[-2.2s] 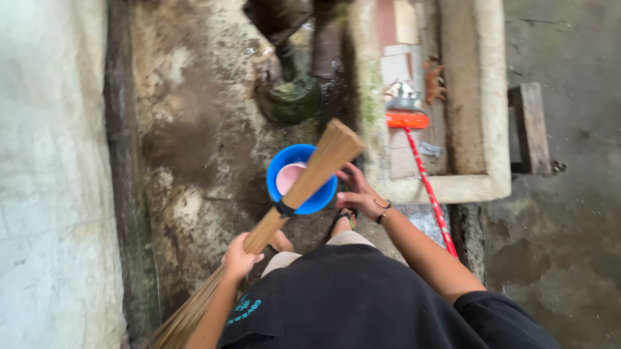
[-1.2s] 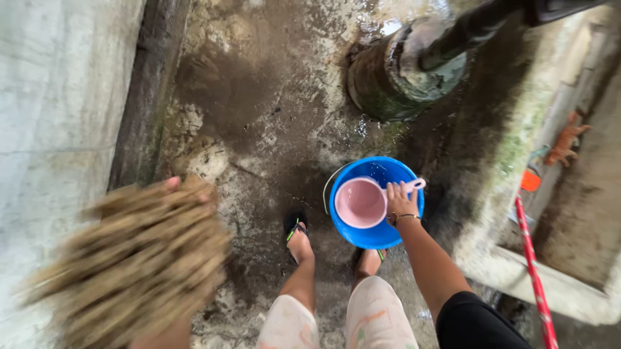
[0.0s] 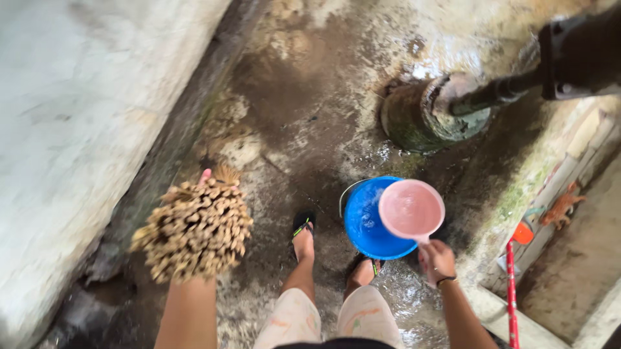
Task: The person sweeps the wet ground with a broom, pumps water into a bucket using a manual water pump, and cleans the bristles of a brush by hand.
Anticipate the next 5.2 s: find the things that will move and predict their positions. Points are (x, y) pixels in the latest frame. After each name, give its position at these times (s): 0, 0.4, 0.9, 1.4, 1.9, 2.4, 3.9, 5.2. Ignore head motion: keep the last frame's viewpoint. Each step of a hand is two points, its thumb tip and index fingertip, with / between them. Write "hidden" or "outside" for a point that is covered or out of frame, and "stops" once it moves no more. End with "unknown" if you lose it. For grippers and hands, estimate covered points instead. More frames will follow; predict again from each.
straw stick broom: (201, 218) (126, 287) outside outside outside (353, 197) (218, 284) (221, 280)
pink plastic water dipper: (411, 209) (417, 201) (377, 233) (352, 323) (86, 297) stops
left hand: (196, 172)/(215, 169) (130, 239)/(153, 249) outside outside outside/(174, 334) (250, 255)/(261, 242) outside/(195, 347) outside
right hand: (423, 242)/(419, 247) (431, 218)/(439, 221) (400, 231)/(409, 219) (384, 276)/(384, 261) (310, 269)/(318, 269) (330, 171)/(333, 170) (233, 311)/(237, 290) (247, 308)/(235, 278)

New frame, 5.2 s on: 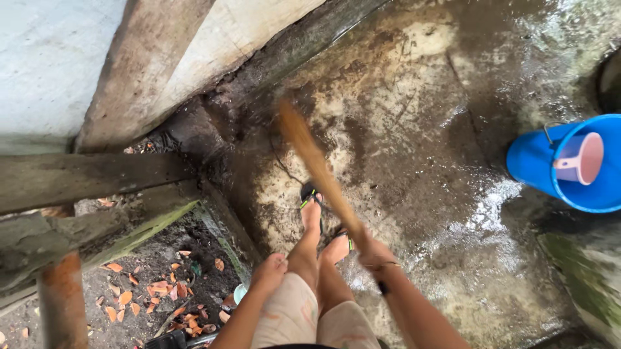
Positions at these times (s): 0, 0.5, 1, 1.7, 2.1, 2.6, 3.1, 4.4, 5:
straw stick broom: (349, 218) (379, 249) (369, 258) (334, 285) (346, 289) (445, 336) (337, 293) (388, 245) (394, 231)
left hand: (286, 263)/(282, 258) (292, 260)/(290, 253) (289, 267)/(282, 259) (302, 273)/(287, 267) (347, 283)/(343, 284) (343, 293)/(335, 286) (319, 288)/(309, 272) (308, 270)/(306, 259) (295, 274)/(291, 268)
right hand: (362, 256)/(363, 224) (380, 274)/(379, 247) (384, 320)/(390, 304) (340, 318)/(343, 282) (345, 346)/(363, 297) outside/(463, 334) (348, 328)/(352, 316) (393, 249)/(400, 231) (397, 266)/(404, 238)

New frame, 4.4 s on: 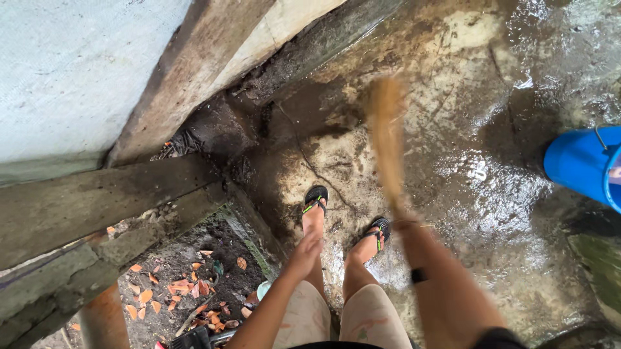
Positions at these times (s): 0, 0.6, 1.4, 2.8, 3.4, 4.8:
straw stick broom: (401, 213) (408, 200) (405, 218) (330, 256) (345, 241) (242, 87)
left hand: (323, 239)/(320, 229) (310, 244)/(305, 239) (313, 252)/(307, 245) (310, 255)/(305, 247) (315, 264)/(306, 256) (273, 78)/(231, 50)
right hand: (406, 217)/(413, 200) (411, 233)/(417, 207) (412, 226)/(405, 232) (351, 277)/(353, 260) (378, 258)/(378, 247) (310, 87)/(268, 27)

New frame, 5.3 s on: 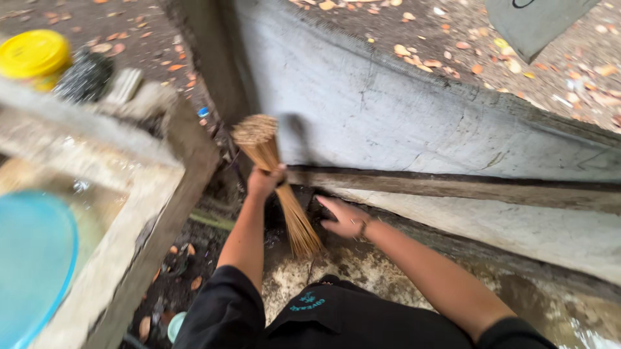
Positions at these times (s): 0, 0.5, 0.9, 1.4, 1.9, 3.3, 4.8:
straw stick broom: (277, 179) (250, 165) (195, 172) stops
left hand: (282, 166)/(268, 166) (256, 141)/(235, 146) (355, 232)/(354, 235) (395, 312)/(390, 312) outside (375, 322)/(374, 318) (418, 343)/(417, 339)
right hand: (323, 226)/(319, 196) (406, 276)/(411, 264) (410, 294)/(415, 284) outside outside outside outside

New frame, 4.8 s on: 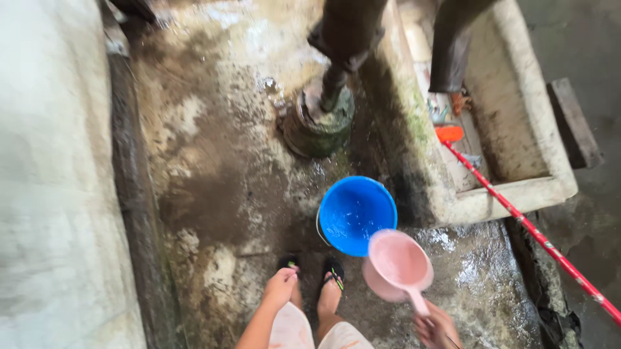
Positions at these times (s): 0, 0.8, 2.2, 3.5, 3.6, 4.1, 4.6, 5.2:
pink plastic water dipper: (398, 266) (477, 190) (261, 203) (295, 196) (300, 198) (280, 225) (339, 267) (342, 269)
blue plastic bucket: (357, 215) (357, 215) (346, 231) (364, 321) (356, 321) (352, 315) (352, 263) (349, 272)
left hand: (297, 273)/(295, 269) (232, 227)/(230, 227) (248, 238)/(245, 243) (279, 227)/(274, 229) (283, 231)/(277, 233) (252, 271)/(254, 268) (310, 292)/(314, 285) (257, 324)/(257, 306)
right hand: (422, 310)/(411, 296) (431, 248)/(451, 238) (324, 276)/(324, 273) outside outside (313, 324)/(315, 318) (322, 305)/(323, 301) outside

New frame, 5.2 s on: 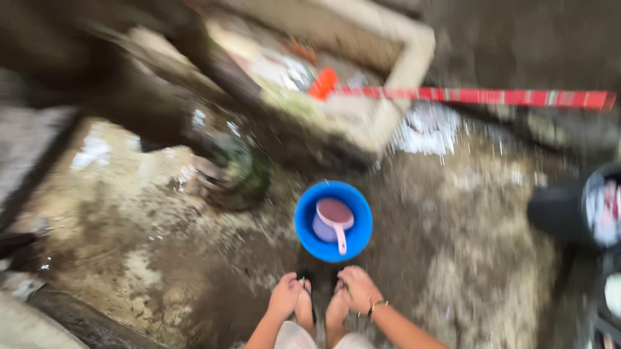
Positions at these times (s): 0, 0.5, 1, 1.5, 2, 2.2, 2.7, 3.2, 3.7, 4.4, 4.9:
black water pump handle: hidden outside outside outside outside outside (131, 89) (78, 75) outside (181, 124) outside
left hand: (302, 281)/(296, 273) (195, 244)/(191, 225) outside unknown
right hand: (342, 291)/(340, 273) (201, 246)/(185, 227) unknown

